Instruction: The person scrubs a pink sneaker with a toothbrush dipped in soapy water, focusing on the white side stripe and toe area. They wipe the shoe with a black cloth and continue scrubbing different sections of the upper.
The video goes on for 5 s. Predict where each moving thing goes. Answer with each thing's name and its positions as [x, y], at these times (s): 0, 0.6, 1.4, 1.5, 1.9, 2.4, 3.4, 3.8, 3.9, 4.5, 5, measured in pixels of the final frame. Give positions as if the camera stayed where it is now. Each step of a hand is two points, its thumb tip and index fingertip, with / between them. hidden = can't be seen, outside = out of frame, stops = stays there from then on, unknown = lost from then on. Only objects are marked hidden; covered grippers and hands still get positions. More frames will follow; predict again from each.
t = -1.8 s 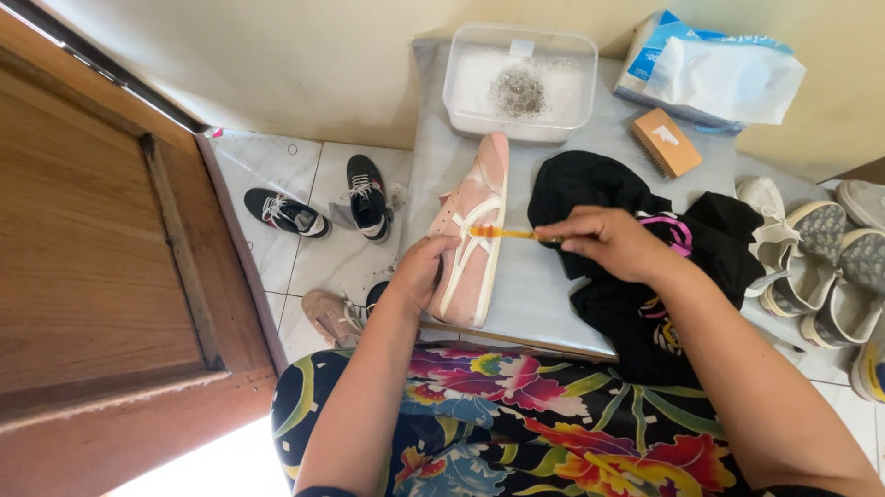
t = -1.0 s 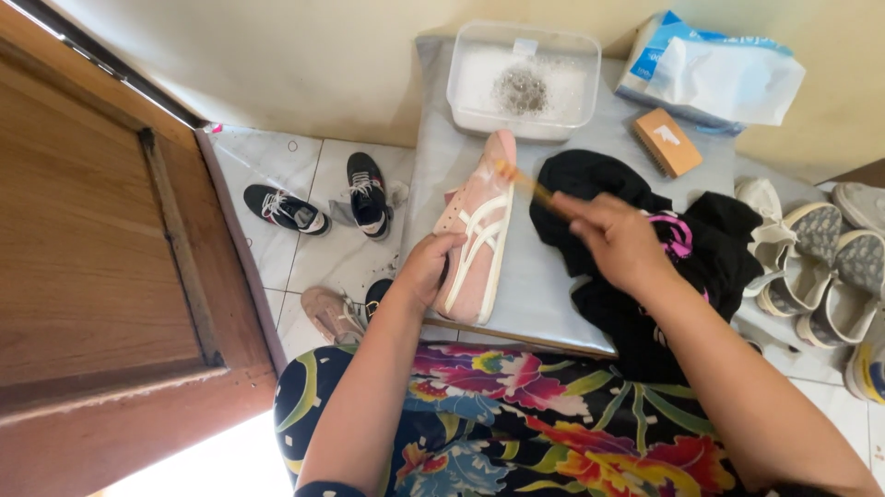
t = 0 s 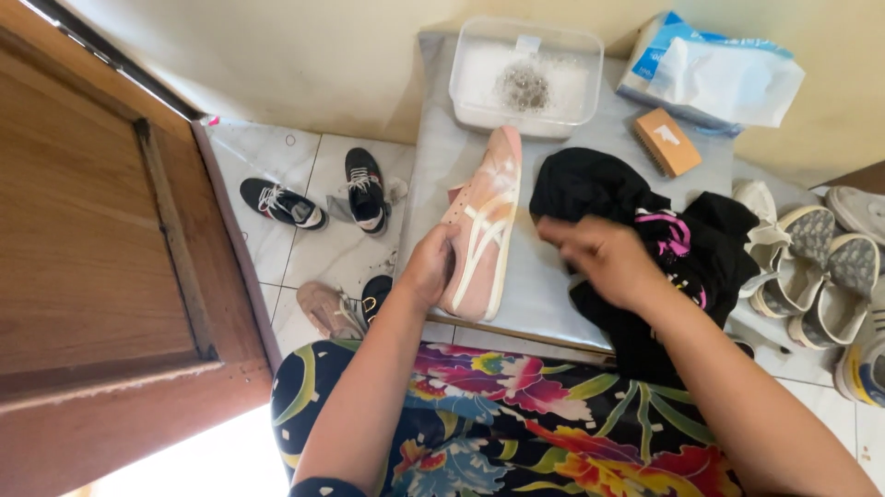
pink sneaker with white stripes: [483, 225] [485, 223] [486, 223] [487, 221] [484, 225] [485, 223] [498, 248] [506, 256] [509, 258] [505, 278] [513, 243]
orange toothbrush: [532, 224] [589, 164] [540, 205] [541, 198] [521, 243] [520, 251] [629, 328] stops
black cloth with pink print: [644, 260] [644, 260] [644, 260] [644, 260] [644, 260] [644, 260] [641, 267] [716, 274] [721, 279] [616, 269] [603, 299]
left hand: [464, 223]/[484, 220] [466, 224]/[487, 217] [457, 212]/[490, 212] [464, 215]/[496, 213] [452, 213]/[481, 210] [454, 215]/[479, 212] [473, 242]/[486, 234] [491, 251]/[500, 239] [494, 254]/[502, 243] [461, 218]/[512, 230] [429, 219]/[500, 220]
right hand: [556, 251]/[540, 230] [617, 213]/[605, 183] [565, 239]/[555, 243] [561, 235]/[557, 240] [557, 270]/[537, 266] [555, 275]/[529, 262] [620, 235]/[627, 216] [755, 226]/[785, 244] [755, 248]/[786, 264] [511, 224]/[517, 183] [503, 319]/[500, 293]

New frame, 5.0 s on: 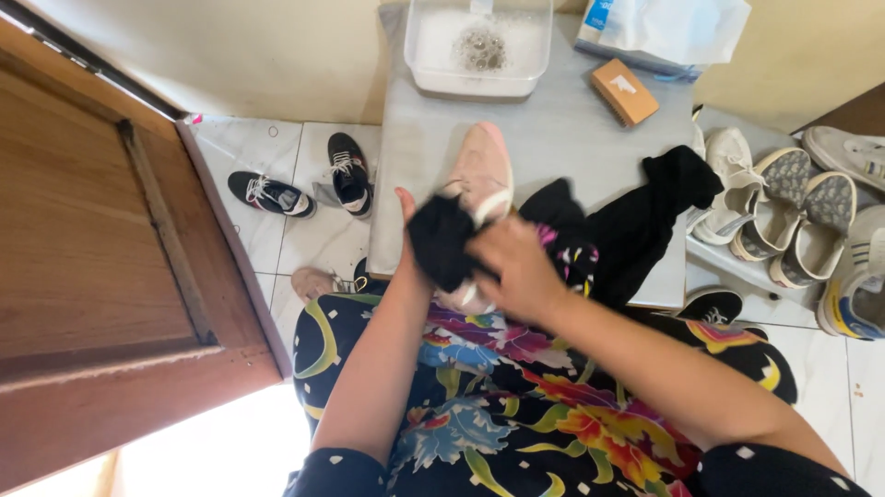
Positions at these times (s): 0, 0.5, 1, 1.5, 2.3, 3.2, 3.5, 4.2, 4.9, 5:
pink sneaker with white stripes: [476, 200] [476, 197] [475, 205] [479, 213] [482, 206] [484, 200] [461, 206] [440, 171] [439, 195] [439, 193]
orange toothbrush: [546, 239] [546, 239] [546, 239] [546, 239] [546, 239] [546, 239] [546, 239] [495, 249] [586, 158] [587, 156]
black cloth with pink print: [560, 242] [571, 246] [559, 230] [561, 240] [575, 244] [580, 244] [609, 258] [619, 256] stops
left hand: [391, 183]/[462, 179] [455, 203]/[460, 189] [471, 203]/[478, 180] [457, 207]/[455, 197] [441, 178]/[480, 177] [481, 182]/[478, 155] [421, 171]/[470, 171] [429, 169]/[430, 176] [416, 180]/[418, 180] [416, 189]/[417, 182]
right hand: [471, 273]/[466, 248] [537, 249]/[546, 214] [523, 164]/[532, 112] [507, 293]/[470, 281] [501, 312]/[455, 290] [497, 302]/[456, 285] [604, 236]/[574, 228] [507, 298]/[496, 274] [615, 187]/[589, 171] [613, 185]/[587, 172]

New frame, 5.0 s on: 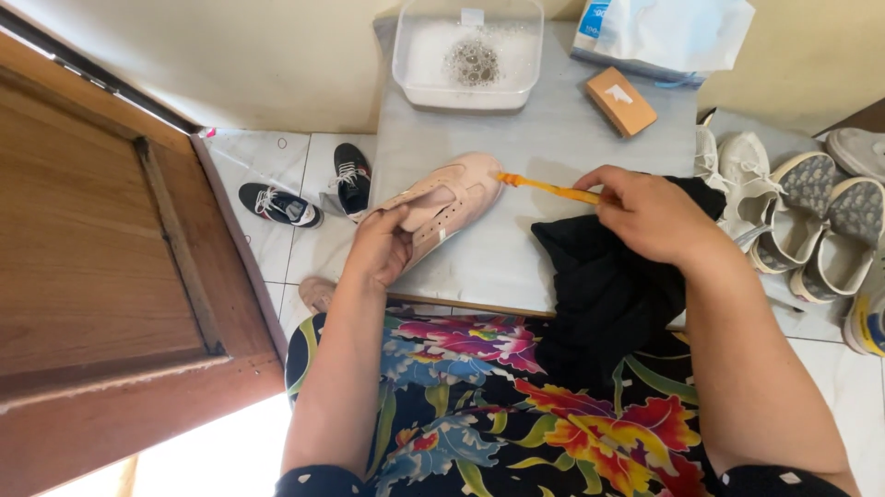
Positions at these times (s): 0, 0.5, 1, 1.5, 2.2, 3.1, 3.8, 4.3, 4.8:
pink sneaker with white stripes: [433, 210] [436, 212] [434, 212] [427, 214] [444, 219] [448, 220] stops
orange toothbrush: [559, 189] [562, 168] [570, 128] [526, 62] [496, 44] [518, 64] [523, 185] [502, 199] [514, 175]
left hand: [409, 206]/[410, 198] [414, 225]/[396, 218] [425, 182]/[442, 194] [463, 204]/[460, 200] [467, 208]/[463, 202] [467, 200]/[471, 192] [442, 193]/[457, 195] stops
right hand: [606, 206]/[580, 191] [602, 193]/[583, 170] [604, 163]/[597, 138] [562, 88]/[554, 64] [532, 43]/[508, 40] [546, 73]/[543, 66] [552, 212]/[535, 195] [528, 226]/[510, 208] [542, 211]/[524, 185]

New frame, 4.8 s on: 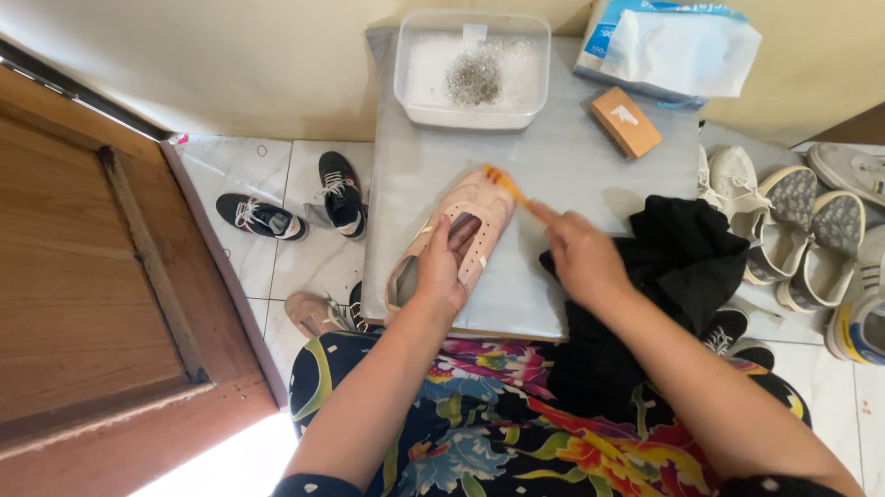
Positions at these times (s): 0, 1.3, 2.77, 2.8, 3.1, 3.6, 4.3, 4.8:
orange toothbrush: [523, 199] [500, 215] [522, 218] [532, 206] [527, 211] [522, 217] [525, 213] [512, 218]
right hand: [552, 235]/[533, 209] [526, 247]/[509, 233] [548, 250]/[532, 231] [555, 243]/[541, 226] [548, 244]/[537, 237] [545, 248]/[529, 238] [545, 242]/[534, 232] [537, 241]/[514, 217]

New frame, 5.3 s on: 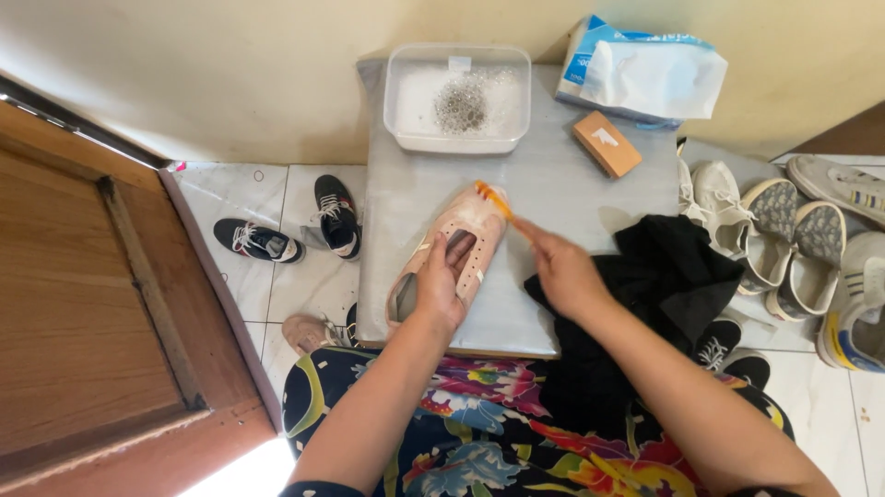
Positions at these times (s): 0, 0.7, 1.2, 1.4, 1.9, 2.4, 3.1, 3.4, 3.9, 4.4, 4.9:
pink sneaker with white stripes: [449, 255] [451, 256] [451, 255] [455, 253] [453, 265] [453, 265] [453, 265] [453, 265] [453, 265] [453, 265] [477, 291]
orange toothbrush: [510, 215] [498, 237] [500, 241] [544, 191] [473, 211] [438, 97] [435, 110] [437, 114] [438, 144] [467, 225] [447, 242]
left hand: [436, 233]/[468, 233] [437, 234]/[469, 235] [435, 232]/[466, 231] [445, 223]/[462, 225] [504, 239]/[504, 252] [409, 131]/[419, 126] [402, 118]/[432, 107] [424, 117]/[439, 111] [423, 168]/[431, 145] [449, 243]/[459, 226] [429, 266]/[442, 248]
right hand: [535, 250]/[514, 225] [524, 260]/[499, 241] [528, 271]/[503, 246] [566, 238]/[552, 197] [513, 280]/[526, 267] [491, 409]/[469, 380] [510, 389]/[487, 353] [515, 382]/[493, 349] [522, 383]/[505, 355] [453, 391]/[431, 346] [481, 379]/[488, 348]

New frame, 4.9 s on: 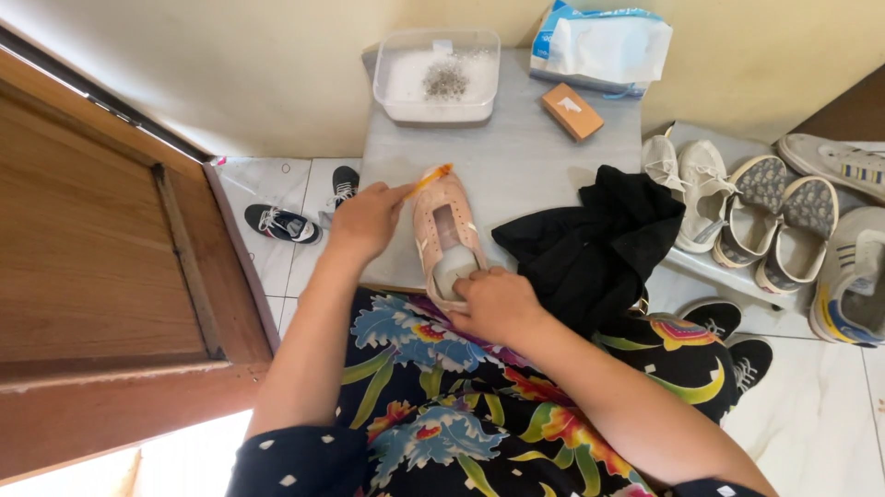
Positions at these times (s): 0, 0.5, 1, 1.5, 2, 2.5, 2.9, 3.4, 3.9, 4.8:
orange toothbrush: [416, 186] [407, 185] [400, 182] [408, 186] [404, 176] [416, 181] [396, 195] [398, 197] [406, 202] [418, 208]
left hand: [398, 205]/[413, 193] [386, 193]/[401, 184] [381, 194]/[394, 185] [387, 197]/[403, 186] [390, 184]/[406, 174] [398, 190]/[416, 178] [380, 204]/[394, 194] [383, 216]/[392, 200] [390, 222]/[399, 209] [404, 224]/[415, 208]

